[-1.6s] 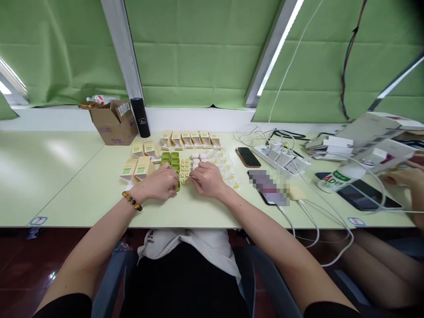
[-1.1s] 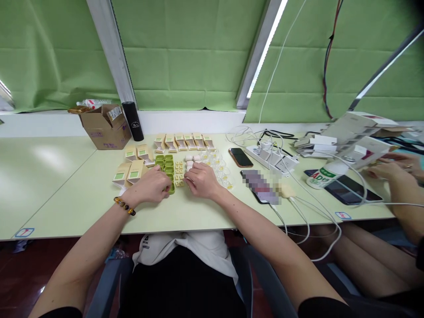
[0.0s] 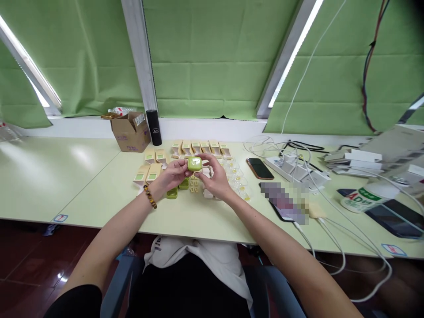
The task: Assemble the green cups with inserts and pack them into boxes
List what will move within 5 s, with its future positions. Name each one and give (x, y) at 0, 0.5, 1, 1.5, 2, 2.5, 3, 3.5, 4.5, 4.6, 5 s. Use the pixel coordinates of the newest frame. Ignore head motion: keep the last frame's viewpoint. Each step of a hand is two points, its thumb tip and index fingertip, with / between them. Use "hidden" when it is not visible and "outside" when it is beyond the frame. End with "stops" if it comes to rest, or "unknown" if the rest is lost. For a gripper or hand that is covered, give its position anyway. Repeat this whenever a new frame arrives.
green plastic cup: (195, 164) (199, 169) (187, 159) (185, 157) (186, 158) (195, 166) (197, 167) (198, 171) (199, 173) (199, 173) (197, 168)
small yellow insert: hidden hidden hidden hidden (201, 181) (207, 170) (203, 171) (200, 172) (200, 174) (200, 174) hidden
left hand: (190, 167)/(191, 168) (192, 176)/(199, 161) (189, 165)/(189, 152) (183, 159)/(186, 153) (184, 160)/(186, 153) (194, 167)/(197, 160) (195, 168)/(198, 161) (198, 172)/(202, 165) (200, 177)/(201, 168) (199, 177)/(201, 168) (199, 172)/(196, 162)
right hand: (196, 173)/(197, 157) (198, 174)/(200, 163) (202, 178)/(199, 177) (199, 190)/(198, 192) (202, 184)/(199, 184) (208, 165)/(210, 167) (204, 170)/(205, 166) (203, 172)/(200, 172) (201, 175)/(199, 177) (201, 175)/(198, 177) (201, 178)/(200, 164)

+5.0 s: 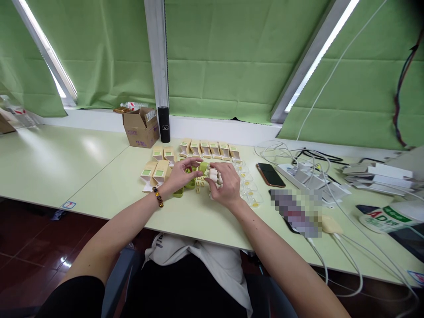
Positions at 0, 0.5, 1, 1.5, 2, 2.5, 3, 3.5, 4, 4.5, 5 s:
left hand: (205, 172)/(203, 161) (201, 168)/(201, 165) (202, 169)/(200, 172) (200, 168)/(199, 170) (198, 166)/(197, 167) (199, 167)/(197, 164) (205, 176)/(206, 164) (205, 177)/(205, 163) (206, 177)/(205, 163) (204, 169)/(202, 166) (199, 164)/(197, 177)
right hand: (207, 178)/(208, 164) (206, 175)/(208, 164) (205, 176)/(207, 165) (205, 175)/(208, 164) (207, 174)/(209, 163) (208, 175)/(207, 159) (207, 177)/(202, 171) (207, 176)/(200, 171) (207, 177)/(200, 173) (206, 179)/(210, 163) (204, 177)/(204, 164)

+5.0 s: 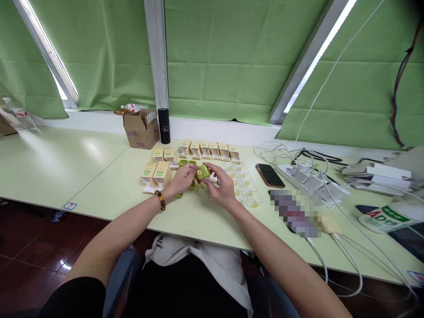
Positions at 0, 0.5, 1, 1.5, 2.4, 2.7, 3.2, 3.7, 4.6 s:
green plastic cup: (203, 172) (203, 172) (196, 162) (196, 162) (194, 161) (196, 163) (199, 165) stops
small yellow insert: (200, 172) (198, 167) (196, 163) (196, 163) hidden hidden hidden hidden hidden
white cylindrical insert: hidden hidden (226, 198) (224, 197) (214, 162) (211, 166) (209, 165) (208, 167) (206, 168)
left hand: (199, 165)/(197, 178) (199, 176)/(209, 165) (200, 168)/(197, 155) (201, 169)/(196, 155) (198, 166)/(194, 154) (199, 168)/(195, 157) (202, 169)/(198, 157) (202, 171)/(200, 161) (204, 172)/(199, 162)
right hand: (204, 178)/(204, 165) (205, 175)/(208, 165) (221, 175)/(218, 174) (229, 198)/(227, 195) (213, 163)/(211, 155) (206, 169)/(214, 157) (207, 166)/(210, 159) (206, 167)/(206, 164) (205, 167)/(202, 162)

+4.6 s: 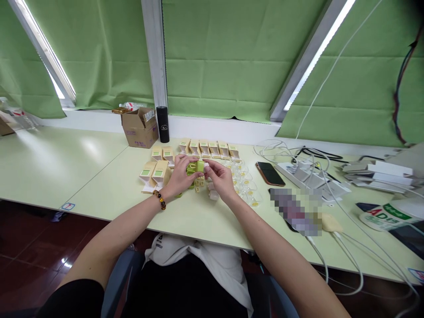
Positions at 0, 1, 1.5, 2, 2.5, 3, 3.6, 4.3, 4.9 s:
left hand: (203, 171)/(199, 161) (203, 174)/(203, 156) (202, 176)/(204, 156) (203, 169)/(205, 161) (204, 171)/(207, 164) (204, 169)/(204, 161) (207, 171)/(205, 167) (203, 168)/(205, 169) (196, 170)/(202, 152)
right hand: (205, 166)/(202, 160) (203, 166)/(203, 167) (202, 167)/(204, 168) (201, 174)/(201, 162) (202, 174)/(197, 165) (203, 174)/(197, 165) (202, 174)/(196, 161) (199, 175)/(200, 160) (204, 168)/(208, 160)

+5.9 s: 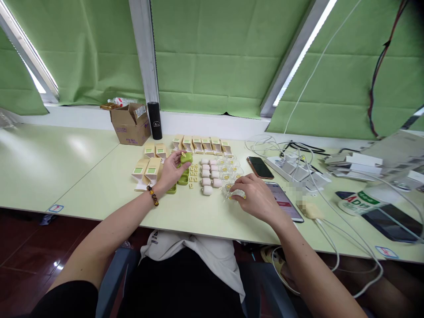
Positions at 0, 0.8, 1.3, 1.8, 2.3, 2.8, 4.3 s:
green plastic cup: (186, 158) (179, 153) (178, 153) (178, 153) (179, 153) (182, 154) (190, 160)
clear plastic cup with yellow print: (228, 192) (200, 157) (197, 161) (196, 167) (196, 164) (196, 167) (193, 169)
left hand: (193, 164)/(187, 153) (183, 152)/(180, 150) (181, 152)/(178, 149) (182, 153)/(179, 149) (181, 152)/(179, 149) (182, 154)/(184, 149) (189, 161)/(193, 155)
right hand: (233, 193)/(231, 193) (205, 155)/(206, 156) (200, 160)/(201, 154) (200, 171)/(192, 173) (195, 171)/(198, 156) (203, 159)/(200, 160) (199, 163)/(196, 160)

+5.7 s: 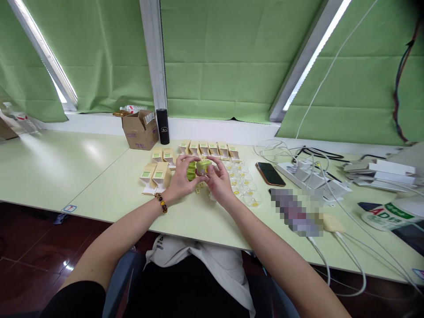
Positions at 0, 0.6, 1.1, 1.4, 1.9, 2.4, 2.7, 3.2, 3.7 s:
left hand: (205, 177)/(201, 161) (203, 173)/(199, 160) (202, 172)/(198, 157) (199, 169)/(197, 156) (200, 172)/(199, 158) stops
right hand: (209, 165)/(209, 158) (204, 172)/(206, 159) (209, 169)/(209, 158) (206, 169)/(207, 162) (203, 170)/(210, 160) (201, 176)/(209, 160) (206, 170)/(210, 160) (208, 167)/(207, 161) (205, 172)/(211, 158)

